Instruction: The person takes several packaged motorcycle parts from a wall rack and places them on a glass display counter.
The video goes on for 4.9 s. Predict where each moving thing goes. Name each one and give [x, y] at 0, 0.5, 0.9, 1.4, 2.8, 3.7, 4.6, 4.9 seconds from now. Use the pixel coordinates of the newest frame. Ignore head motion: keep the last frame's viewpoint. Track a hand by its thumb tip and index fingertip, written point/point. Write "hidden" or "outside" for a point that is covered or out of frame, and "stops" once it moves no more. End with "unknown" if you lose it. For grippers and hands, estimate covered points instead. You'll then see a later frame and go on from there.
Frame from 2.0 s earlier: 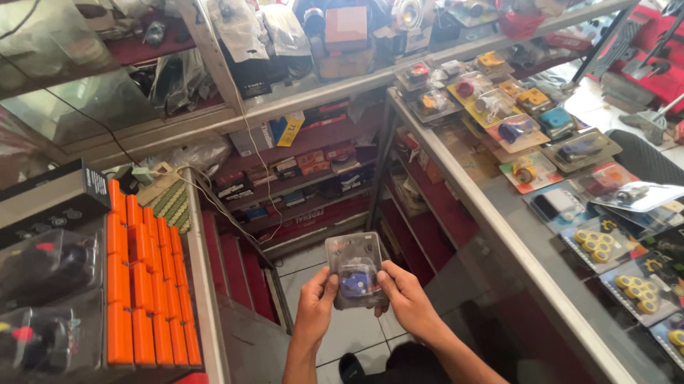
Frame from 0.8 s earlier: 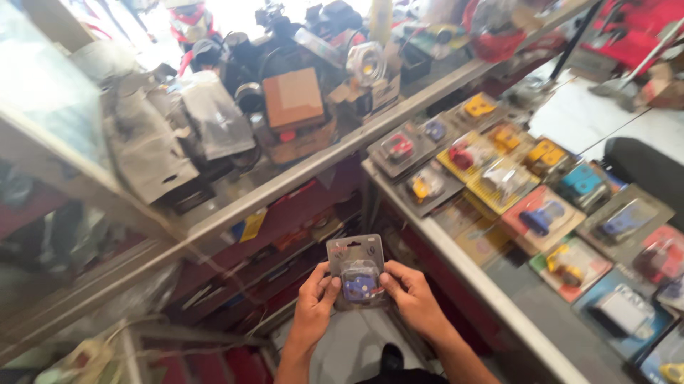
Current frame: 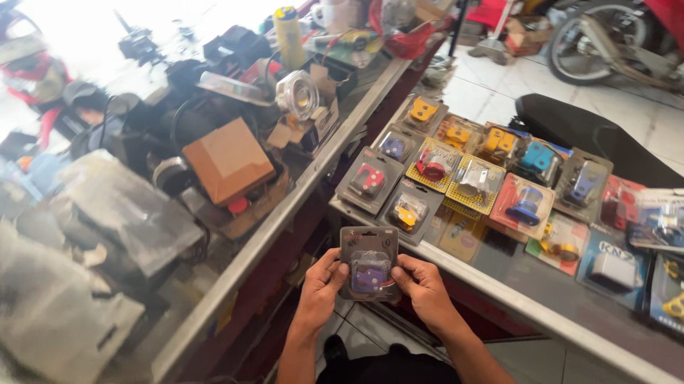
gray blister pack with blue motorcycle hook: [369, 265] [360, 257] [373, 247] [429, 239] [435, 221] [411, 205] stops
left hand: [347, 263]/[359, 250] [330, 244]/[344, 240] [345, 232]/[359, 227] [408, 219]/[419, 214] [370, 185]/[379, 179] [372, 183]/[373, 165] stops
right hand: [392, 270]/[380, 273] [374, 263]/[364, 259] [390, 255]/[383, 251] [449, 243]/[448, 239] [421, 233]/[446, 204] [399, 218]/[423, 189] [396, 219]/[435, 176] [390, 229]/[413, 184]

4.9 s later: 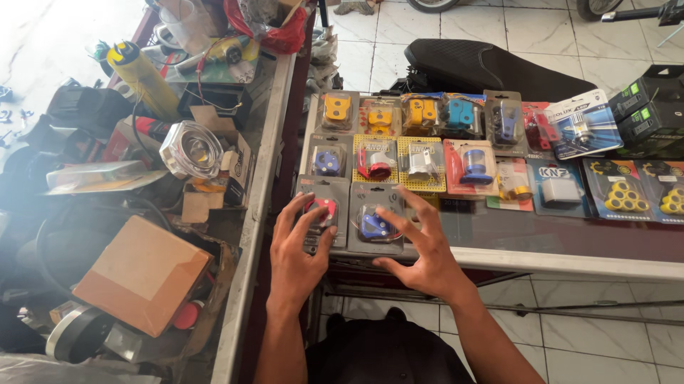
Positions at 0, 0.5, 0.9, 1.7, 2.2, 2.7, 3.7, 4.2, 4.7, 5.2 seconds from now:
left hand: [333, 230]/[324, 209] [333, 231]/[326, 211] [335, 234]/[328, 214] [337, 233]/[331, 212] [358, 238]/[358, 222] [403, 261]/[406, 248] outside outside outside outside
right hand: [374, 266]/[379, 213] [374, 263]/[375, 215] [377, 258]/[373, 214] [371, 262]/[377, 218] [397, 272]/[418, 232] [454, 303]/[473, 274] outside outside outside outside

